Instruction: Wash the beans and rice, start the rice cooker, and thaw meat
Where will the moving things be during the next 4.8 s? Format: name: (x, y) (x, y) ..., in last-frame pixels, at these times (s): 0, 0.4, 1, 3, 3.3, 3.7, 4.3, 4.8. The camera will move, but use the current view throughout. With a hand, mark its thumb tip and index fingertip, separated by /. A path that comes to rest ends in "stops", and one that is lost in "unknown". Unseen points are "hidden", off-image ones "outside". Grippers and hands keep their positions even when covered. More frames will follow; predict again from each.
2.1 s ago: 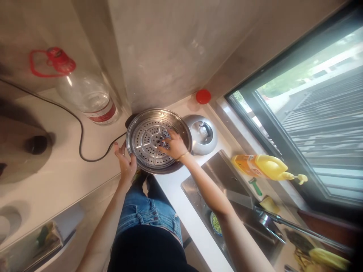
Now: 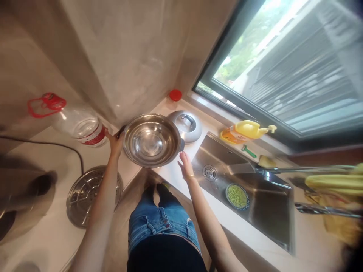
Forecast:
steel electric pot with red base: (152, 141) (164, 144) (203, 168) (211, 172) (214, 173) (218, 173) stops
chrome pull-out faucet: (323, 210) (323, 210) (323, 210) (298, 189) (292, 179) (290, 174) stops
left hand: (125, 131)/(108, 128) (140, 139)/(122, 129) (186, 160)/(170, 148) (191, 166)/(179, 153) (194, 166)/(180, 153) (200, 165)/(186, 152) stops
right hand: (181, 153)/(180, 151) (193, 154)/(197, 148) (236, 181)/(238, 174) (275, 182)/(273, 185) (282, 176)/(276, 178) (275, 171)/(273, 173) (273, 171)/(268, 173) (274, 172)/(270, 174)

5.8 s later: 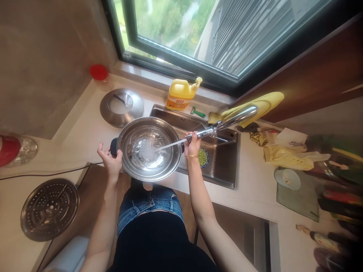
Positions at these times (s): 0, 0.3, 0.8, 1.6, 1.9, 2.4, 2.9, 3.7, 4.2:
right hand: (194, 131)/(193, 135) (193, 132)/(193, 134) (185, 133)/(187, 136) (193, 132)/(187, 135) (180, 135)/(186, 135) (181, 135)/(186, 135) stops

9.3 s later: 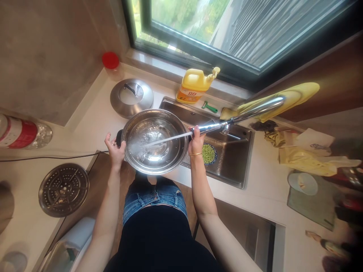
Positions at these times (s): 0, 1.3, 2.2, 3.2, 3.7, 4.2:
chrome pull-out faucet: (237, 119) (237, 118) (237, 118) (237, 118) (238, 117) (244, 110)
right hand: (197, 126)/(198, 128) (197, 126)/(198, 128) (197, 126)/(198, 128) (196, 126)/(199, 128) (195, 126)/(198, 128) (208, 114)/(221, 113)

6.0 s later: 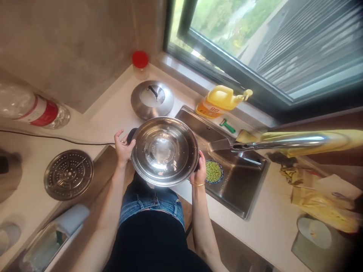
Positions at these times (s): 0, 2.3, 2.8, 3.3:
perforated steel steamer plate: (69, 175) (61, 183) outside (181, 140)
steel electric pot with red base: (164, 151) (104, 116) stops
left hand: (136, 139)/(123, 130) (62, 203)/(55, 212) outside (164, 139)/(160, 122)
right hand: (200, 158)/(198, 152) (81, 176)/(92, 177) (63, 173)/(71, 175) (234, 157)/(229, 156)

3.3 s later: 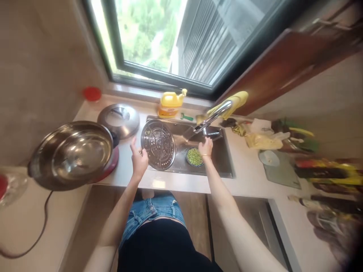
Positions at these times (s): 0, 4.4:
left hand: (145, 150)/(135, 138) (183, 153)/(167, 138)

